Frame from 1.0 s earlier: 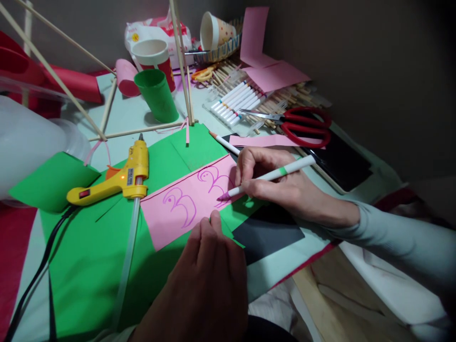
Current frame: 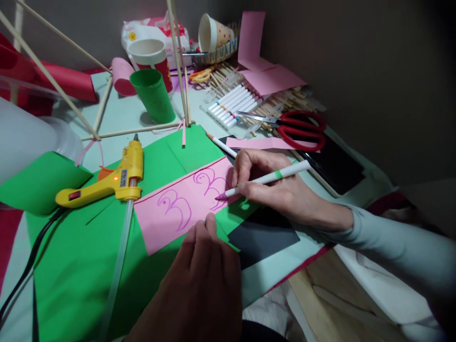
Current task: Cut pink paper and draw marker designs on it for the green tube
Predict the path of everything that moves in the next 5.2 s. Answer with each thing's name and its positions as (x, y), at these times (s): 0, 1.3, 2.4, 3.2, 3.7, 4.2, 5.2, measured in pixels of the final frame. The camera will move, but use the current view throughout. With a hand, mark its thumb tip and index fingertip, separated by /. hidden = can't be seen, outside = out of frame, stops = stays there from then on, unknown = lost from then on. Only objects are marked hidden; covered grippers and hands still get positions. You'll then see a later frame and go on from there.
white marker with purple tip: (264, 181) (224, 180) (208, 211) (241, 161) (213, 207) (214, 207) (213, 212)
left hand: (219, 268)/(224, 244) (217, 264)/(224, 235) (223, 263)/(224, 235) (217, 269)/(224, 234) (223, 269)/(223, 234) (223, 271)/(225, 240) (225, 272)/(224, 238)
right hand: (228, 192)/(251, 189) (196, 190)/(212, 190) (183, 218)/(195, 226) (214, 164)/(227, 169) (184, 221)/(202, 223) (184, 222)/(201, 223) (186, 221)/(202, 227)

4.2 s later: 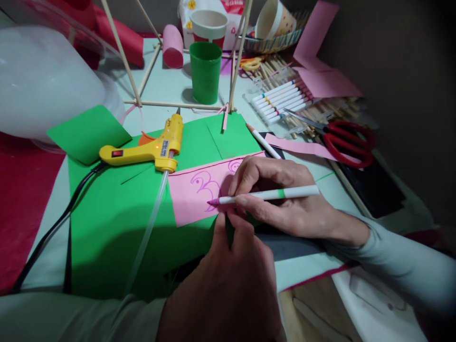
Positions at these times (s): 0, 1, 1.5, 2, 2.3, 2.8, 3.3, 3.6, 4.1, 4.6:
white marker with purple tip: (265, 196) (264, 199) (345, 121) (404, 87) hidden hidden hidden hidden hidden (399, 159)
white marker cap: hidden hidden hidden (210, 157) (221, 161) (241, 177) (246, 181) (249, 181) (248, 190) (246, 189)
left hand: (253, 259)/(251, 232) (250, 262)/(248, 230) (247, 249)/(244, 241) (247, 159)/(223, 178) (251, 166)/(231, 176) (257, 178)/(250, 206) (263, 187)/(256, 193) (264, 185)/(258, 200) (265, 193)/(252, 216) (261, 191)/(247, 217)
right hand: (230, 204)/(246, 209) (232, 203)/(247, 212) (317, 110)/(325, 126) (447, 51)/(375, 97) unknown

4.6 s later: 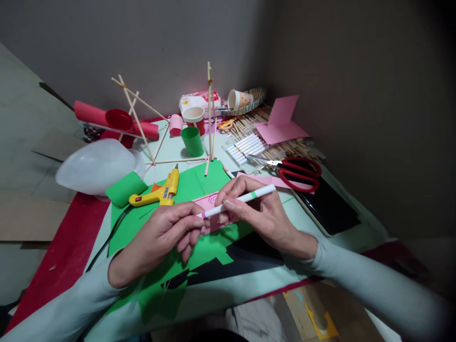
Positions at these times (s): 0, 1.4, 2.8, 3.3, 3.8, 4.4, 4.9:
white marker with purple tip: (239, 200) hidden (240, 152) stops
pink paper with purple drawings: (212, 204) (212, 204) (190, 208) (189, 215) (187, 218) (177, 219) (174, 224)
left hand: (207, 217)/(201, 233) (176, 199)/(180, 203) (149, 181)/(153, 190) (146, 182)/(151, 189) (143, 182)/(145, 191) (147, 184)/(148, 186) (145, 185)/(145, 192)
right hand: (222, 204)/(232, 207) (241, 171)/(236, 172) (231, 181)/(231, 185) (218, 198)/(216, 203) (216, 204)/(219, 208) (187, 200)/(185, 204) (194, 212)/(187, 218)

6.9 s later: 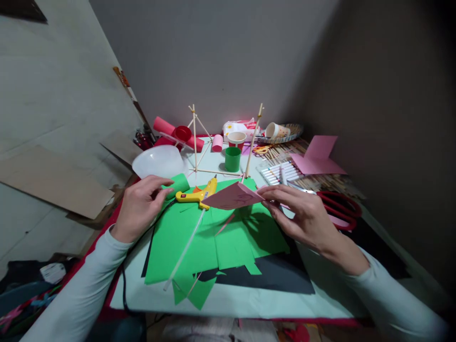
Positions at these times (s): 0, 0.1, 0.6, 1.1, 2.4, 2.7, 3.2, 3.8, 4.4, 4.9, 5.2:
pink paper with purple drawings: (234, 198) (235, 195) (256, 171) (248, 179) (252, 187) (249, 200) (252, 200) (242, 207) (222, 205) (217, 205) (212, 205)
green paper tube: (178, 185) (178, 185) (177, 186) hidden (196, 184) (198, 200) (193, 210) (198, 185) (195, 173) (197, 171) (198, 171)
left hand: (173, 187)/(175, 186) (170, 188)/(172, 184) (169, 187)/(176, 184) (182, 183)/(186, 188) (184, 176)/(184, 183) (192, 184)/(194, 189) (195, 189)/(194, 198) (201, 187)/(194, 194) (193, 179)/(196, 178) (196, 185)/(194, 183) (192, 186)/(191, 182)
right hand: (269, 202)/(259, 204) (270, 202)/(260, 203) (281, 191)/(276, 193) (274, 195)/(270, 196) (266, 181)/(268, 190) (262, 189)/(265, 196) (264, 191)/(267, 195) (259, 197)/(258, 205) (239, 207)/(242, 217) (239, 214)/(239, 223) (234, 217)/(233, 224)

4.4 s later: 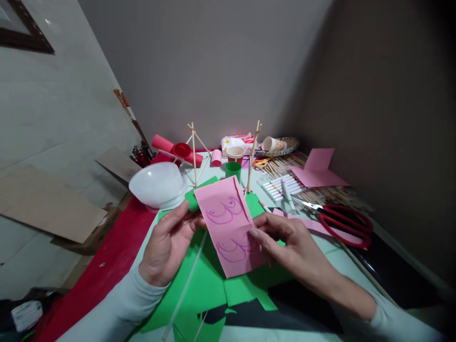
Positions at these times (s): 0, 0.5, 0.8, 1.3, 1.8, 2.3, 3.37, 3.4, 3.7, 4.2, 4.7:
pink paper with purple drawings: (228, 227) (223, 228) (218, 229) (217, 258) (207, 262) (209, 253) (224, 263) (225, 263) (230, 263) (221, 261) (209, 253)
green paper tube: (198, 194) (200, 192) (203, 193) (207, 201) (205, 199) (216, 203) (216, 208) (216, 207) (218, 206) (225, 200) (221, 201)
left hand: (196, 200)/(198, 199) (200, 208)/(197, 205) (196, 210)/(194, 204) (195, 217)/(195, 211) (186, 219)/(190, 214) (201, 221)/(194, 216) (205, 222)/(197, 218) (205, 222)/(197, 218) (209, 225)/(200, 219) (207, 221)/(205, 211) (199, 225)/(200, 232)
right hand: (247, 230)/(251, 241) (248, 237)/(248, 248) (242, 241)/(242, 249) (228, 217)/(226, 224) (220, 219)/(231, 241) (230, 216)/(248, 243) (230, 226)/(251, 257) (231, 225)/(250, 256) (234, 222)/(239, 243) (240, 210)/(253, 238) (239, 216)/(253, 245)

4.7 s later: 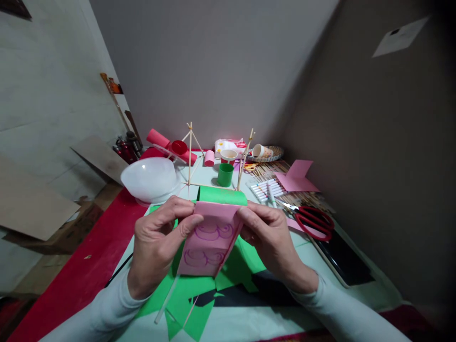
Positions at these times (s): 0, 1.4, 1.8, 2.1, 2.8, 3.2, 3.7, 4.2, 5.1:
pink paper with purple drawings: (210, 238) (212, 207) (174, 214) (171, 222) (188, 224) stops
green paper tube: (222, 196) (265, 174) (268, 196) (283, 199) (304, 207) (322, 204) (317, 205) (267, 226) (255, 220)
small green paper square: hidden hidden (243, 215) (243, 215) (243, 215) (245, 207) (241, 198) (235, 236) (232, 245)
left hand: (202, 215)/(204, 221) (205, 199)/(202, 200) (180, 204)/(166, 209) (173, 205)/(165, 208) (246, 231)/(243, 237) (246, 223)/(252, 223) (247, 195)/(235, 191) (247, 218)/(230, 218) (233, 234)/(228, 215)
right hand: (237, 208)/(245, 234) (280, 179)/(286, 189) (281, 197)/(288, 205) (295, 198)/(296, 204) (317, 212)/(316, 222) (335, 208)/(332, 215) (329, 207)/(327, 215) (285, 244)/(284, 249) (267, 226)/(266, 230)

